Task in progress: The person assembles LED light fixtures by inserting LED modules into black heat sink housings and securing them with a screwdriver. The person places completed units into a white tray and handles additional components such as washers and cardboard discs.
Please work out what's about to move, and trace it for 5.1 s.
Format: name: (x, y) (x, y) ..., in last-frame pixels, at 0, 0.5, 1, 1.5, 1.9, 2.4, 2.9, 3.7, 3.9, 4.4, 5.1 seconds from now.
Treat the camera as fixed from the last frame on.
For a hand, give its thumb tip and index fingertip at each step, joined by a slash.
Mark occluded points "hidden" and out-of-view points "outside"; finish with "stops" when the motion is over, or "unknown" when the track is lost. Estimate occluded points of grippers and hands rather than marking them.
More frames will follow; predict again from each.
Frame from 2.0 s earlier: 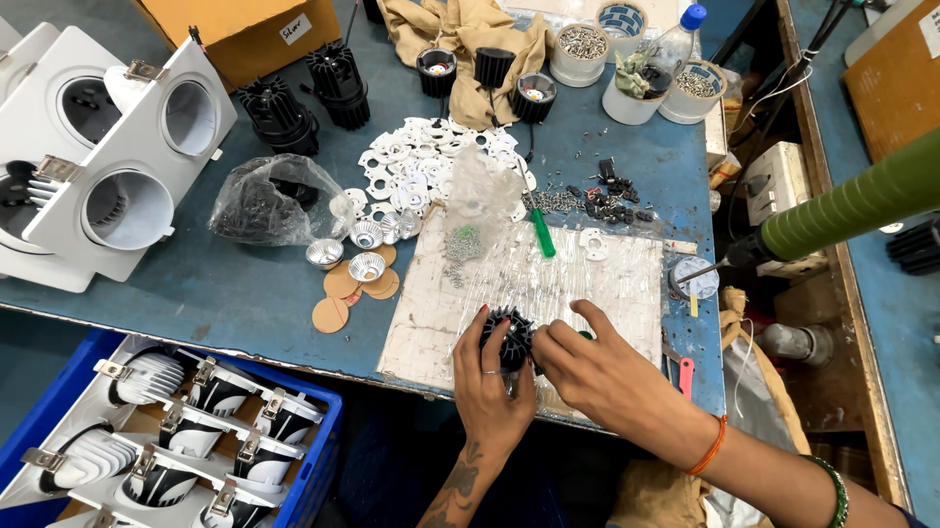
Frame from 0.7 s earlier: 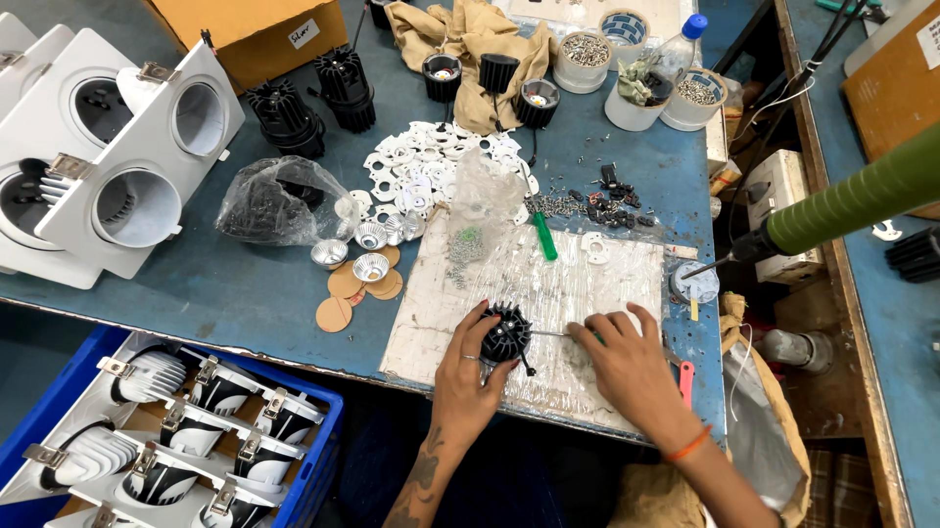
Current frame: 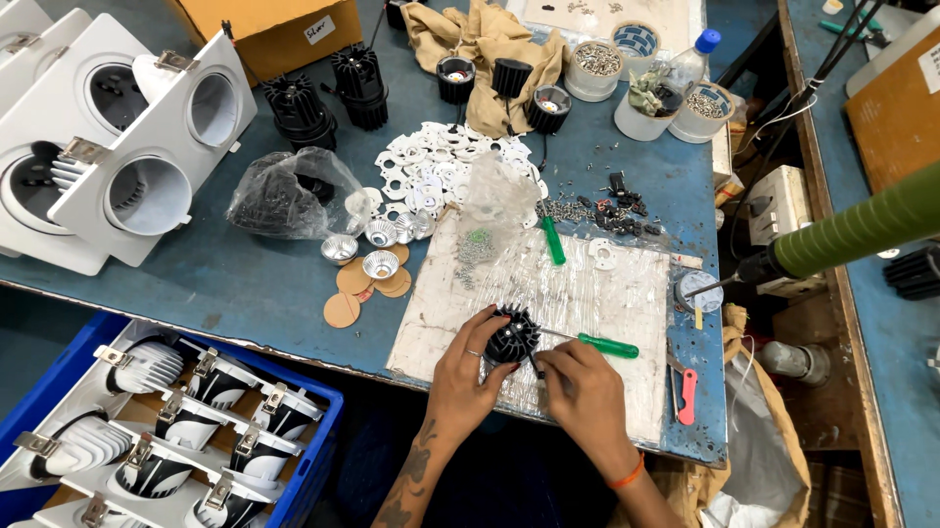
green-handled screwdriver: (592, 342) (592, 342) (592, 342) (592, 342) (592, 342) (592, 342) (581, 339) (590, 377) (588, 377) (581, 374) (560, 346)
left hand: (512, 365)/(503, 318) (513, 363)/(501, 315) (512, 361)/(501, 315) (513, 362)/(502, 316) (503, 364)/(491, 321) (535, 395)/(537, 380) (534, 381)/(533, 372) (528, 382)/(528, 373) (526, 383)/(528, 374) (533, 380)/(512, 359) (522, 352)/(477, 306)
right hand: (544, 363)/(540, 356) (543, 370)/(542, 353) (530, 364)/(533, 349) (529, 359)/(555, 347) (544, 366)/(549, 347) (549, 385)/(571, 341) (579, 348)/(580, 324) (620, 401)/(567, 369) (615, 400)/(566, 367) (602, 401)/(559, 366) (579, 372)/(548, 337)

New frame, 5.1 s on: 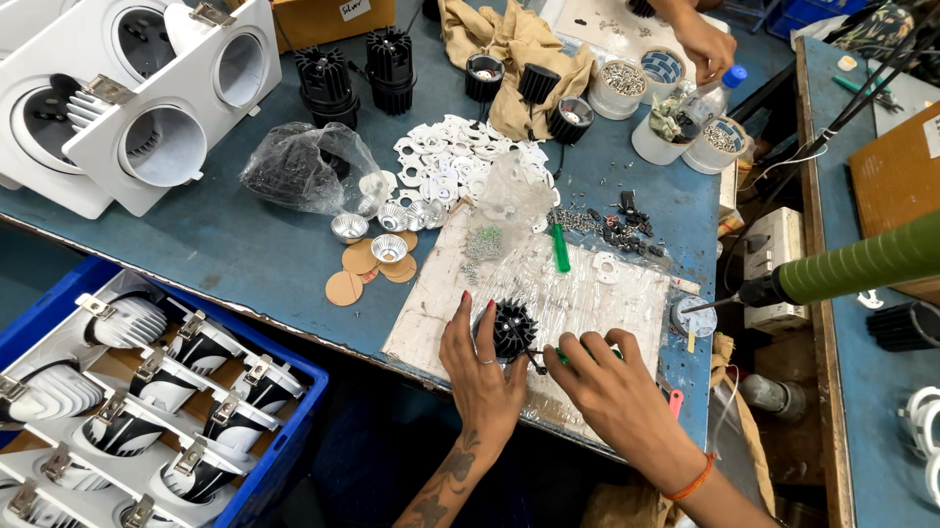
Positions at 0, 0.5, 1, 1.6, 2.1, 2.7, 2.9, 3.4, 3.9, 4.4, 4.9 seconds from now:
left hand: (523, 357)/(489, 305) (521, 358)/(492, 305) (525, 373)/(518, 306) (520, 335)/(518, 308) (516, 317)/(524, 303) (512, 320)/(523, 302) stops
right hand: (580, 383)/(554, 345) (570, 379)/(548, 341) (570, 365)/(559, 349) (567, 376)/(555, 359) (552, 353)/(555, 347) (538, 354)/(550, 344) (536, 349)/(533, 334) (549, 354)/(557, 354) (567, 356)/(573, 334) (548, 347)/(535, 330) (539, 364)/(544, 365)

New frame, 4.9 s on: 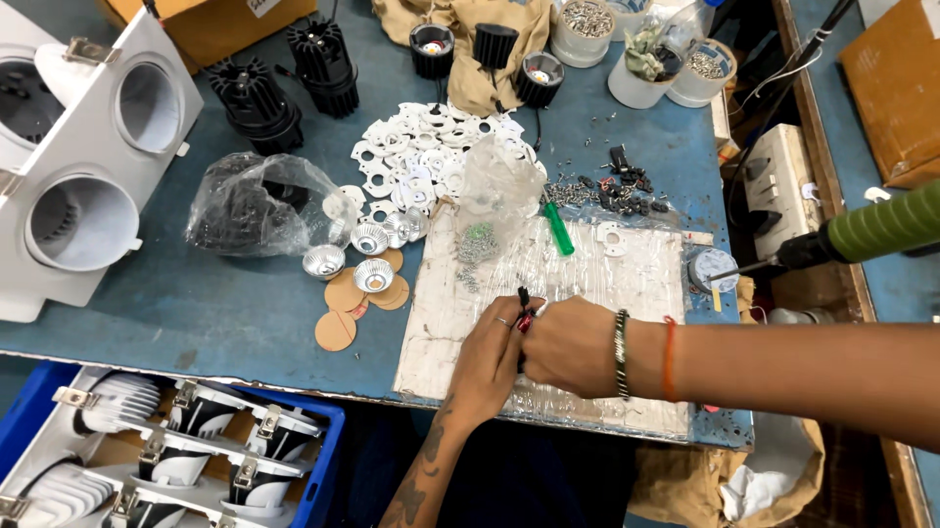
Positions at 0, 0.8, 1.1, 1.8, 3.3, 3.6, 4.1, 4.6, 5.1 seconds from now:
black finned LED heat sink housing: (523, 343) (531, 336) (533, 347) (528, 334) (541, 351) stops
green-handled screwdriver: hidden hidden hidden hidden (628, 384) (588, 368) hidden hidden hidden
left hand: (517, 331)/(534, 306) (524, 328)/(542, 302) (523, 332)/(542, 306) (522, 330)/(541, 302) (553, 371)/(541, 293) (544, 343)/(542, 300) (537, 340)/(540, 303) (530, 354)/(536, 301) (528, 355)/(537, 302)
right hand: (563, 368)/(568, 367) (568, 372)/(581, 368) (571, 373)/(563, 355) (560, 370)/(567, 369) (662, 403)/(621, 378) (630, 393)/(613, 372) (609, 384)/(602, 370) stops

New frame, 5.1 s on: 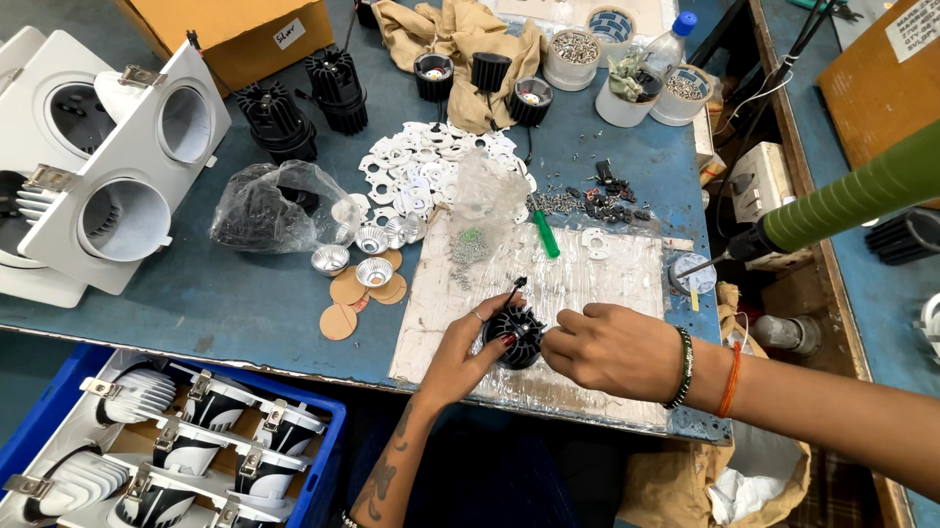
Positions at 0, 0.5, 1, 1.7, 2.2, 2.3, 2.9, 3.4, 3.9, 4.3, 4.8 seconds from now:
black finned LED heat sink housing: (514, 336) (513, 336) (512, 335) (512, 334) (512, 333) (511, 336) (510, 335) (510, 338) (513, 338) (478, 312) (474, 296)
left hand: (505, 344)/(514, 294) (504, 344)/(515, 294) (503, 344)/(515, 294) (504, 342)/(513, 293) (512, 372)/(513, 295) (520, 369)/(512, 294) (523, 370)/(509, 296) (514, 371)/(511, 300) (524, 369)/(504, 296) (442, 305)/(466, 279) (438, 294)/(476, 283)
right hand: (578, 367)/(577, 355) (574, 363)/(577, 351) (566, 359)/(563, 348) (566, 358)/(568, 346) (565, 354)/(571, 339) (568, 359)/(578, 347) (559, 364)/(557, 360) (552, 376)/(576, 361) (579, 347)/(577, 345) (560, 330)/(558, 310) (489, 342)/(479, 305)

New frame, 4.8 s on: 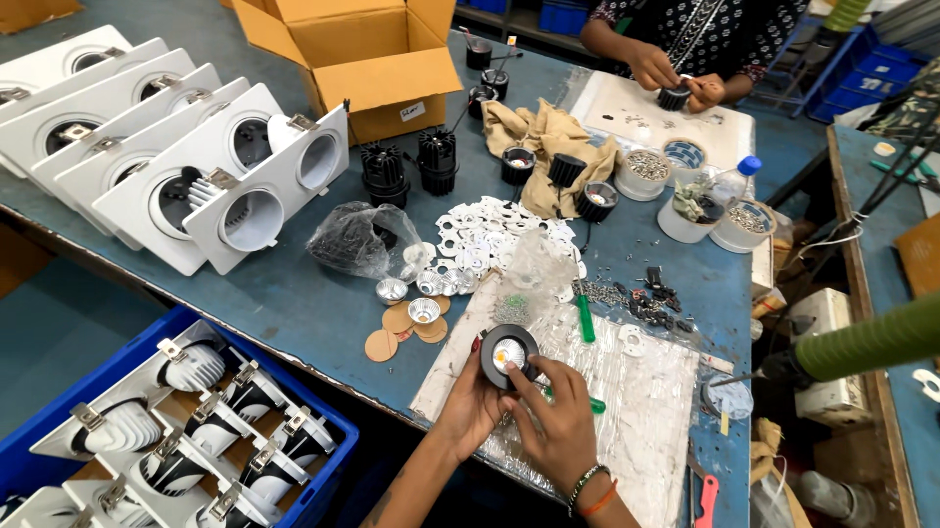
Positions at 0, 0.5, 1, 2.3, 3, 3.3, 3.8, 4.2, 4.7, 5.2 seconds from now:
black finned LED heat sink housing: (507, 356) (510, 360) (519, 377) (523, 379) (517, 388) (541, 379) (545, 377) (435, 279) (356, 215) (351, 215)
clear plastic bag of black parts: (361, 241) (361, 241) (361, 241) (470, 171) (653, 255) (640, 272) stops
left hand: (475, 347)/(512, 347) (489, 357)/(505, 354) (517, 383)/(513, 358) (454, 132)/(465, 122) (623, 229)/(647, 234) (598, 258)/(627, 249) (529, 407)/(551, 342) (463, 300)/(418, 255) (379, 225)/(340, 196) (372, 231)/(357, 204)
right hand: (511, 400)/(510, 363) (522, 395)/(530, 369) (514, 412)/(555, 348) (512, 400)/(546, 353) (523, 402)/(535, 363) (524, 399)/(573, 349) (518, 399)/(560, 362) (538, 391)/(565, 363) (534, 370)/(544, 354) (534, 368)/(543, 352)

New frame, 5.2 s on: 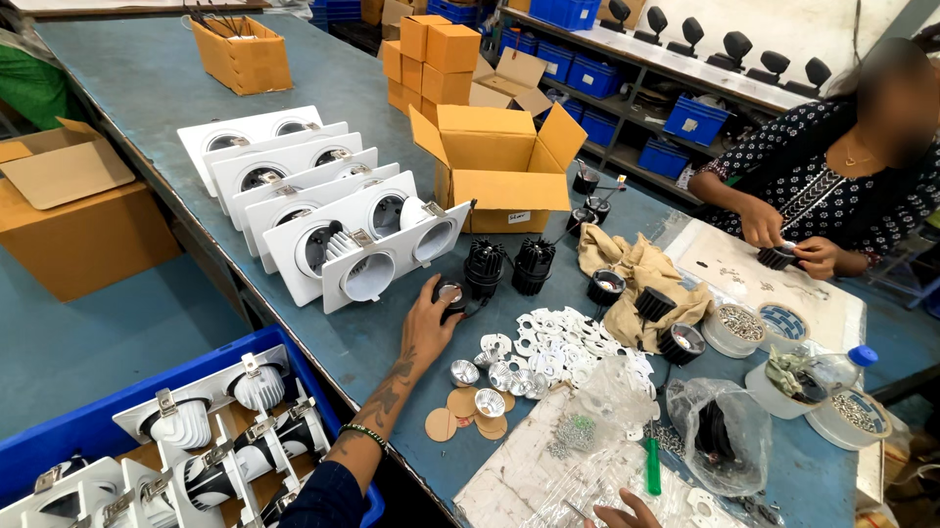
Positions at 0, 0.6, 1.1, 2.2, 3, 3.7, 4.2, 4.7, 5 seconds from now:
black finned LED heat sink housing: (449, 298) (449, 298) (447, 298) (520, 382) outside outside outside outside outside
left hand: (462, 316)/(457, 290) (461, 316)/(458, 291) (459, 317)/(457, 293) (497, 387)/(509, 363) outside outside outside outside outside
right hand: (582, 502)/(595, 488) (584, 504)/(597, 493) (584, 507)/(594, 494) (590, 522)/(625, 502) outside outside outside outside outside

